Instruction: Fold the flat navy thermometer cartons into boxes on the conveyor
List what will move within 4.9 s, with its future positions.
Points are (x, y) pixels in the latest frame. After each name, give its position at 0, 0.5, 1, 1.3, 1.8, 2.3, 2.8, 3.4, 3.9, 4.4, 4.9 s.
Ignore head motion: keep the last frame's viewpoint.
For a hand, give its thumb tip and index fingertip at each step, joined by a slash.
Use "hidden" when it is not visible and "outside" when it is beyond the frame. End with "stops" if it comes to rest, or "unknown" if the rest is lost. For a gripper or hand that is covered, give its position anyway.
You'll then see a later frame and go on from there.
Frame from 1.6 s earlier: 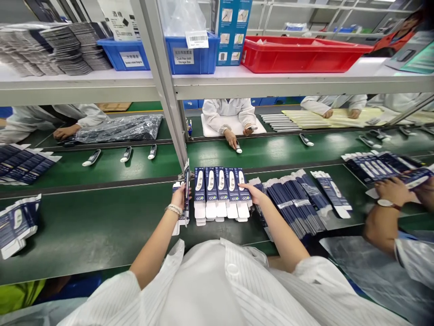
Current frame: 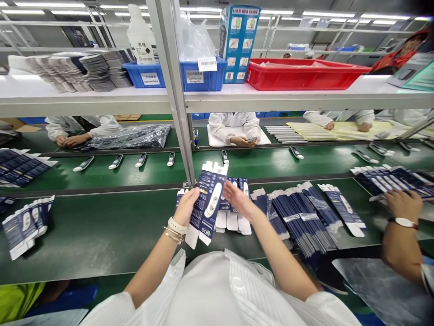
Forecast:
navy thermometer carton: (207, 203) (217, 202) (222, 209) (229, 202) (232, 220) (228, 227) (229, 230) (229, 228) (231, 223) (230, 219) (229, 224)
left hand: (199, 189)/(205, 191) (221, 222)/(218, 196) (220, 220)/(220, 222) (221, 220)/(218, 202) (222, 233)/(224, 206) (223, 224)/(229, 213) (228, 252)/(235, 236) (228, 233)/(231, 221) (230, 226)/(234, 215) (235, 238)/(232, 206) (228, 223)/(231, 206)
right hand: (235, 190)/(223, 182) (215, 209)/(213, 191) (226, 194)/(225, 195) (227, 202)/(236, 185) (231, 217)/(240, 202) (239, 223)/(253, 203) (252, 230)/(258, 203) (246, 228)/(251, 197) (253, 219)/(254, 190) (254, 200)/(243, 181) (251, 198)/(242, 180)

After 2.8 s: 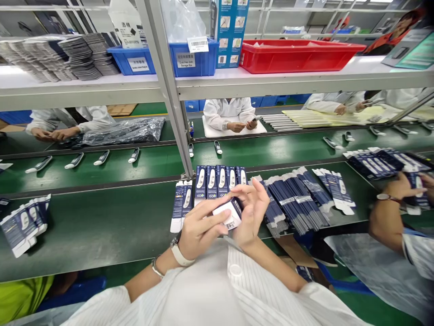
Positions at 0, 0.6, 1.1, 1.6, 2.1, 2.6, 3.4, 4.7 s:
navy thermometer carton: (229, 214) (230, 214) (232, 208) (232, 204) (233, 205) (212, 182) (206, 176) (206, 176)
navy thermometer carton: (182, 204) (182, 204) (182, 204) (182, 204) (182, 204) (182, 204) (183, 197) (210, 193)
left hand: (227, 229)/(234, 214) (227, 213)/(230, 202) (229, 207)/(232, 197) (234, 217)/(230, 188) (226, 205)/(229, 189) (209, 181)/(204, 172) (192, 206)/(175, 198) (210, 205)/(208, 203)
right hand: (250, 207)/(254, 182) (244, 206)/(248, 177) (250, 197)/(251, 171) (250, 181)/(240, 165) (248, 179)/(239, 163) (256, 171)/(249, 167) (249, 179)/(247, 177) (206, 191)/(207, 184)

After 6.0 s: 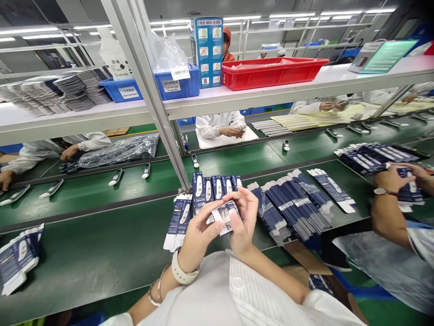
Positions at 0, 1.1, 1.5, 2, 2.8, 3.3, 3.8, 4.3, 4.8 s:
navy thermometer carton: (224, 216) (226, 227) (229, 226) (230, 219) (216, 191) (210, 184) stops
navy thermometer carton: (179, 220) (179, 220) (179, 220) (179, 220) (179, 220) (180, 213) (175, 212) (186, 209) (199, 211)
left hand: (220, 220)/(222, 203) (225, 229)/(224, 211) (227, 223)/(228, 211) (229, 217)/(230, 205) (178, 186)/(169, 180) (189, 219)/(173, 211) (177, 216)/(169, 209) (192, 213)/(194, 202) (203, 216)/(205, 217)
right hand: (233, 210)/(239, 190) (251, 222)/(242, 188) (253, 214)/(245, 184) (256, 204)/(247, 179) (212, 182)/(223, 174) (221, 181)/(228, 175) (225, 183)/(231, 175) (195, 212)/(189, 195) (203, 199)/(202, 196)

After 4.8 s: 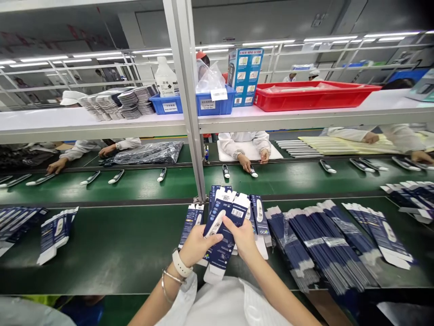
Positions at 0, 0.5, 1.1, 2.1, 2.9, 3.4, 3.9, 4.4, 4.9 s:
navy thermometer carton: (224, 231) (246, 217) (270, 237) (268, 268) (278, 266) (343, 236) (338, 219) (309, 220) (299, 218)
left hand: (223, 235)/(223, 236) (235, 239)/(233, 219) (248, 247)/(245, 215) (257, 265)/(263, 249) (268, 249)/(264, 235) (296, 225)/(286, 220) (299, 213)/(288, 207) (289, 214)/(283, 202) (284, 217)/(283, 205)
right hand: (225, 217)/(223, 212) (240, 216)/(245, 200) (262, 231)/(260, 219) (271, 250)/(274, 219) (290, 238)/(266, 206) (320, 211)/(298, 188) (318, 190)/(293, 176) (308, 191)/(283, 182) (292, 207)/(275, 191)

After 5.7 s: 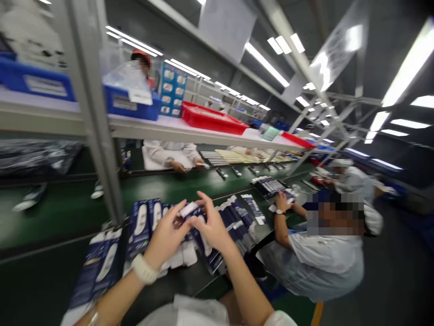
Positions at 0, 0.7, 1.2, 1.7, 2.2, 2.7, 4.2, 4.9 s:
navy thermometer carton: (192, 216) (163, 228) (167, 221) stops
navy thermometer carton: (96, 270) (96, 270) (97, 264) (123, 239) (149, 242) (178, 229) (194, 280) (191, 287)
left hand: (195, 216)/(190, 200) (76, 240)/(75, 236) (115, 277)/(86, 265) (130, 274)/(102, 237) (154, 250)/(154, 248) (170, 256)/(167, 229) (195, 295)/(199, 264) (190, 254)/(190, 245)
right hand: (194, 216)/(200, 194) (165, 207)/(177, 201) (177, 207)/(185, 201) (142, 248)/(136, 217) (149, 227)/(152, 219) (183, 232)/(182, 212) (205, 252)/(205, 222) (211, 236)/(195, 216)

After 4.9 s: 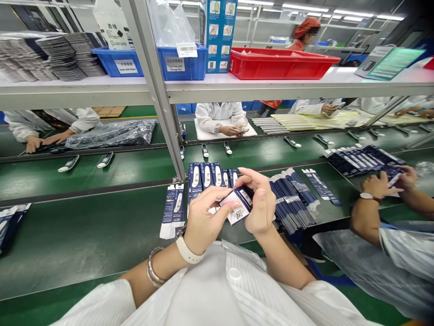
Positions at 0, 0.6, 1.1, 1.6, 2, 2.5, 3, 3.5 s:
navy thermometer carton: (237, 205) (233, 200) (241, 187) (225, 179) (226, 176) stops
navy thermometer carton: (173, 209) (173, 209) (173, 209) (174, 205) (172, 203) (200, 182) (210, 188) (254, 196)
left hand: (236, 203)/(236, 196) (248, 222)/(235, 181) (200, 171)/(191, 158) (172, 193)/(165, 191) (181, 210)/(165, 200) (205, 210)/(186, 177) (201, 200)/(206, 194) (228, 213)/(227, 187)
right hand: (259, 190)/(241, 170) (268, 176)/(242, 165) (240, 175)/(251, 166) (226, 169)/(233, 170) (236, 167)/(241, 166) (200, 197)/(190, 175) (213, 179)/(210, 173) (265, 196)/(245, 180)

